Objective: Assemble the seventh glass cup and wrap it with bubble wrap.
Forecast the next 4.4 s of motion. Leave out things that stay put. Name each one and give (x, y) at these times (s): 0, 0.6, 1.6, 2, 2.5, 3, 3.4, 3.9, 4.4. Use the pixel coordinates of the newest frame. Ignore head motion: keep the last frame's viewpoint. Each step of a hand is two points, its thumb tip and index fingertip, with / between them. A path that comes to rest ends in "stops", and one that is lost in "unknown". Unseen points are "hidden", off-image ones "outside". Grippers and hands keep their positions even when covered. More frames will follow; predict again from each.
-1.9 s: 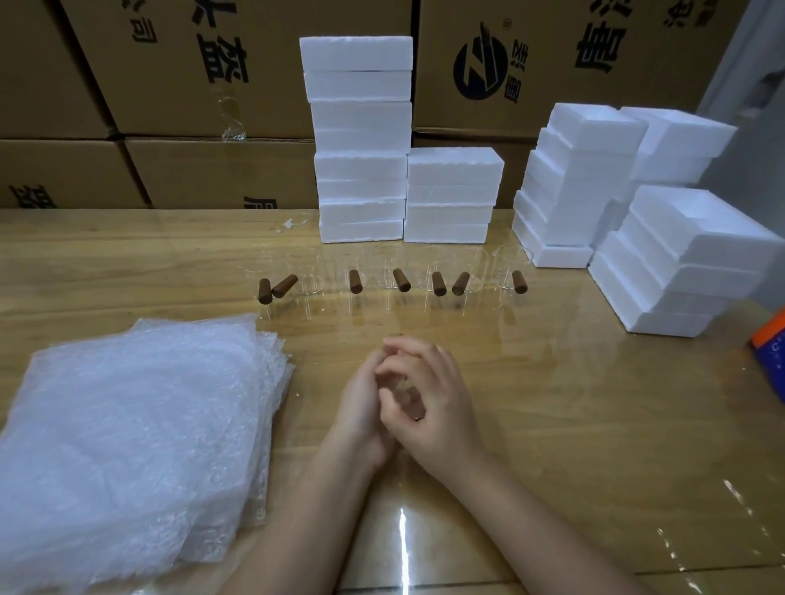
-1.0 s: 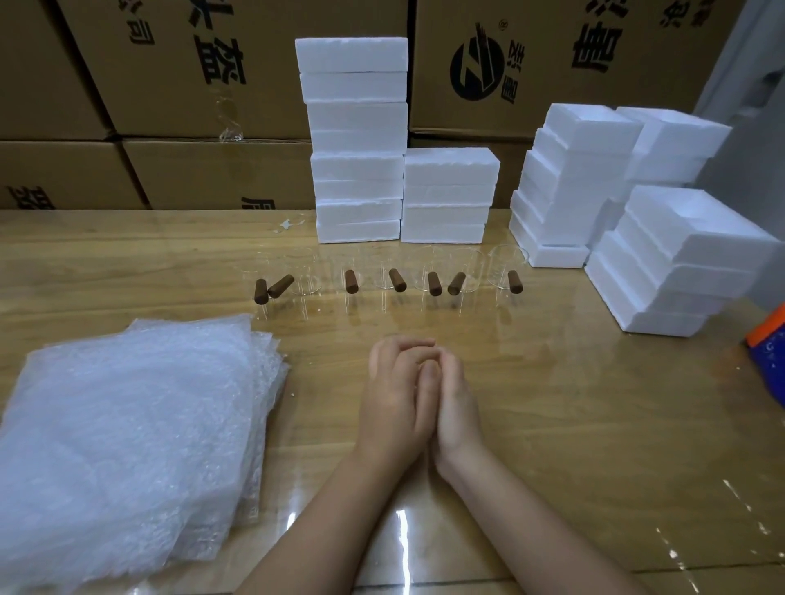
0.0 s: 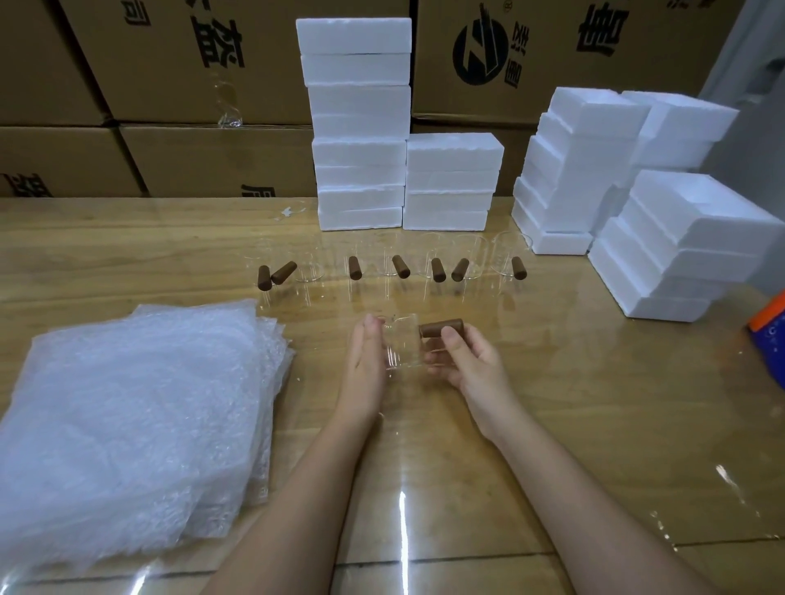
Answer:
glass cup with wooden handle: (404, 342) (422, 325) (422, 316) (395, 315) (409, 329) (414, 334) (404, 338) (393, 345) (420, 354)
left hand: (371, 311)/(395, 322) (409, 337)/(397, 324) (402, 328)/(390, 332) (413, 328)/(394, 305) (385, 316)/(406, 317) (379, 324)/(405, 327) (379, 312)/(409, 307) (356, 313)/(400, 323) (391, 317)/(425, 333)
right hand: (438, 332)/(428, 331) (425, 344)/(442, 322) (429, 346)/(445, 317) (431, 349)/(424, 327) (450, 336)/(444, 330) (429, 354)/(427, 342) (419, 360)/(411, 358) (405, 372)/(419, 306) (416, 358)/(432, 299)

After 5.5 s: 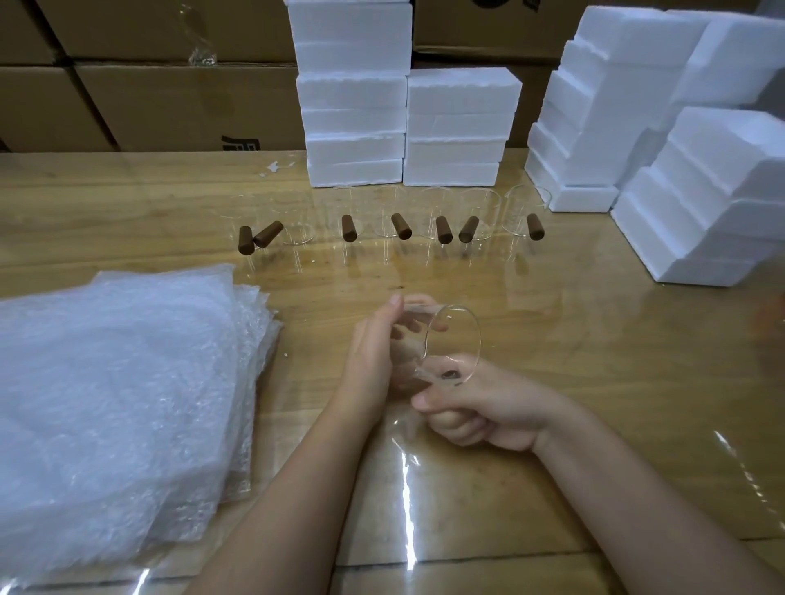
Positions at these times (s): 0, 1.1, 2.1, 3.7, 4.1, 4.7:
glass cup with wooden handle: (438, 347) (483, 290) (519, 290) stops
bubble wrap bag: (113, 409) (113, 409) (367, 238) (390, 329) (422, 355) (420, 347)
left hand: (402, 296)/(447, 306) (307, 258)/(302, 252) (335, 273)/(357, 267) (451, 368)/(456, 364) (517, 453)/(519, 450) (418, 337)/(417, 338)
right hand: (411, 400)/(424, 392) (483, 306)/(484, 294) (529, 300)/(560, 270) (431, 362)/(428, 379) unknown

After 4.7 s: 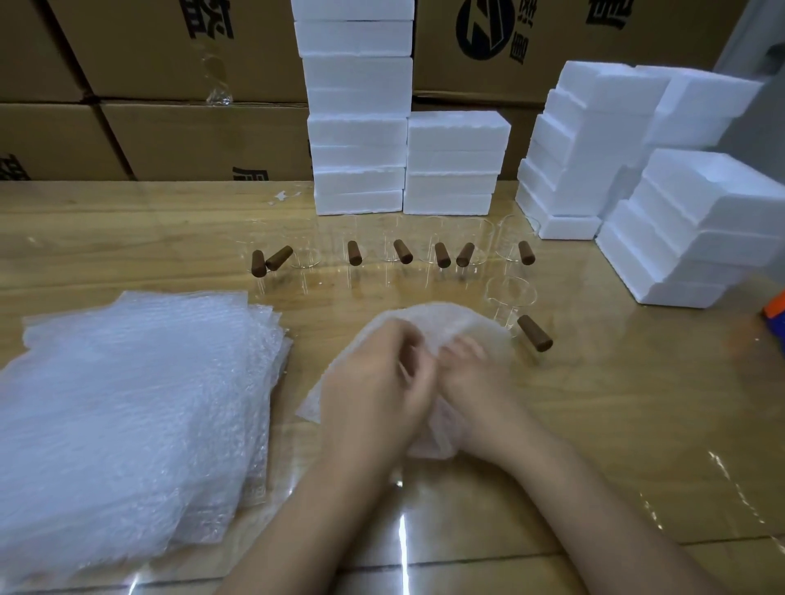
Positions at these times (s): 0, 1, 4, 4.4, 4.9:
glass cup with wooden handle: (512, 308) (531, 243) hidden (410, 384) (434, 402)
bubble wrap bag: (423, 362) (420, 350) hidden (437, 421) (450, 444)
left hand: (424, 350)/(423, 350) (373, 309)/(380, 309) unknown
right hand: (422, 392)/(416, 380) (557, 270)/(560, 312) unknown

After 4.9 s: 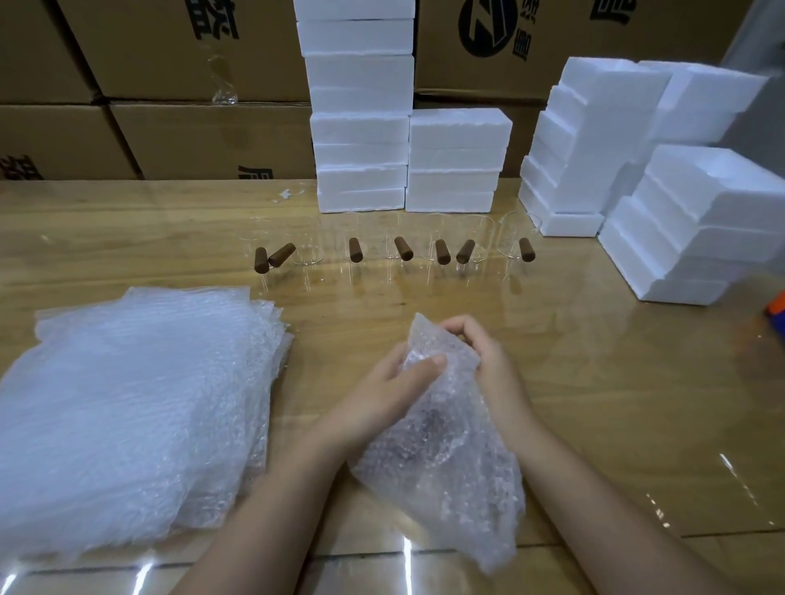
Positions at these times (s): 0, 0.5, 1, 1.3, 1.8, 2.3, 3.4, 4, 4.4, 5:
glass cup with wooden handle: (429, 395) (431, 368) (401, 356) (421, 359) (431, 368) (404, 362) (414, 358) (448, 358) (441, 364) (429, 357)
bubble wrap bag: (442, 436) (428, 423) (391, 380) (406, 392) (427, 390) (401, 373) (414, 359) (443, 360) (434, 366) (427, 358)
left hand: (446, 357)/(452, 346) (437, 367)/(425, 309) (406, 354)/(401, 301) (408, 376)/(422, 322) (428, 396)/(440, 305) (389, 362)/(405, 319) (402, 368)/(408, 334) (452, 397)/(439, 315) (430, 393)/(419, 317) (404, 352)/(410, 304)
right hand: (430, 346)/(427, 340) (436, 348)/(445, 342) (412, 356)/(426, 305) (410, 374)/(413, 322) (439, 367)/(430, 329) (399, 379)/(400, 319) (407, 371)/(413, 317) (457, 355)/(452, 319) (444, 347)/(439, 327) (412, 366)/(433, 318)

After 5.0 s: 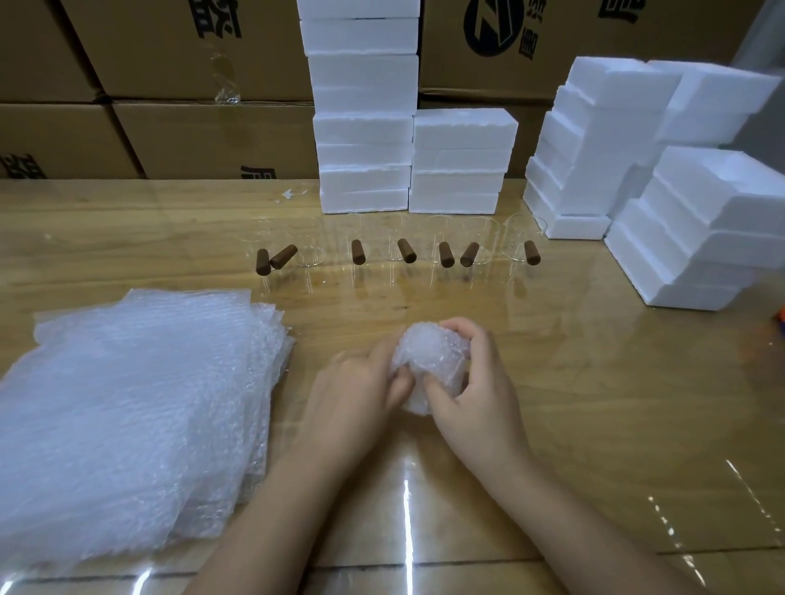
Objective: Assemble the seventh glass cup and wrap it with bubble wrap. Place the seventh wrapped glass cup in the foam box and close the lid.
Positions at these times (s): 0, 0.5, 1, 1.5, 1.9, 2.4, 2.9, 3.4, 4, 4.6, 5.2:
glass cup with wooden handle: (432, 363) (439, 368) (421, 347) (434, 361) (447, 354) (438, 393) (440, 403) (427, 376) (410, 398) (409, 405) (415, 397)
bubble wrap bag: (430, 364) (439, 368) (421, 349) (434, 361) (447, 356) (437, 394) (440, 405) (427, 378) (406, 398) (407, 405) (424, 400)
white foam box half: (726, 188) (726, 188) (726, 188) (726, 188) (726, 188) (726, 188) (726, 188) (726, 188) (726, 188) (726, 188) (770, 181)
left hand: (407, 358)/(414, 308) (432, 378)/(417, 310) (417, 363)/(428, 318) (428, 366)/(429, 321) (468, 387)/(429, 305) (466, 425)/(452, 339) (459, 411)/(444, 351) (468, 397)/(446, 334) (451, 397)/(432, 359) (449, 396)/(430, 360) (435, 382)/(420, 356)
right hand: (414, 373)/(437, 324) (441, 394)/(423, 333) (421, 375)/(430, 315) (437, 367)/(440, 315) (466, 356)/(445, 311) (431, 365)/(419, 330) (431, 405)/(407, 382) (428, 348)/(425, 327) (403, 393)/(417, 419) (397, 399)/(421, 424) (685, 184)/(713, 147)

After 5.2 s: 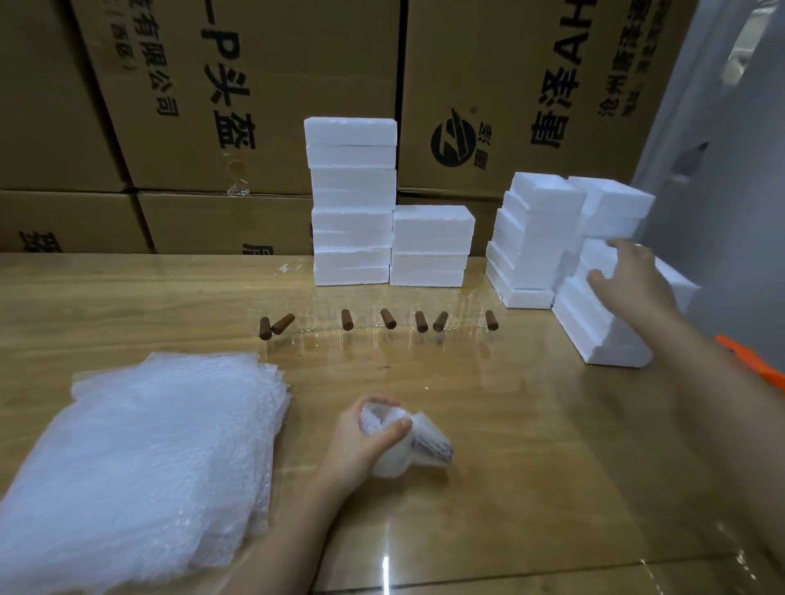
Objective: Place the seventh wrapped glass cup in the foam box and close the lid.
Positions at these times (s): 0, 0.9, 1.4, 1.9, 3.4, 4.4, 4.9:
glass cup with wooden handle: (396, 439) (404, 439) (397, 391) (428, 377) (426, 410) (417, 416) (418, 411)
bubble wrap bag: (404, 442) (411, 440) (405, 391) (428, 377) (426, 410) (417, 417) (418, 414)
white foam box half: (643, 272) (475, 354) (445, 432) stops
left hand: (412, 425)/(400, 406) (426, 432)/(415, 393) (416, 383)/(402, 352) (375, 335)/(373, 323) (382, 377)/(389, 359) (401, 403)/(400, 386) (397, 404)/(382, 392)
right hand: (592, 271)/(608, 246) (518, 396)/(511, 383) (501, 361)/(477, 355) (458, 346)/(460, 379) (414, 388)/(436, 390) (405, 407)/(424, 396) (396, 403)/(432, 395)

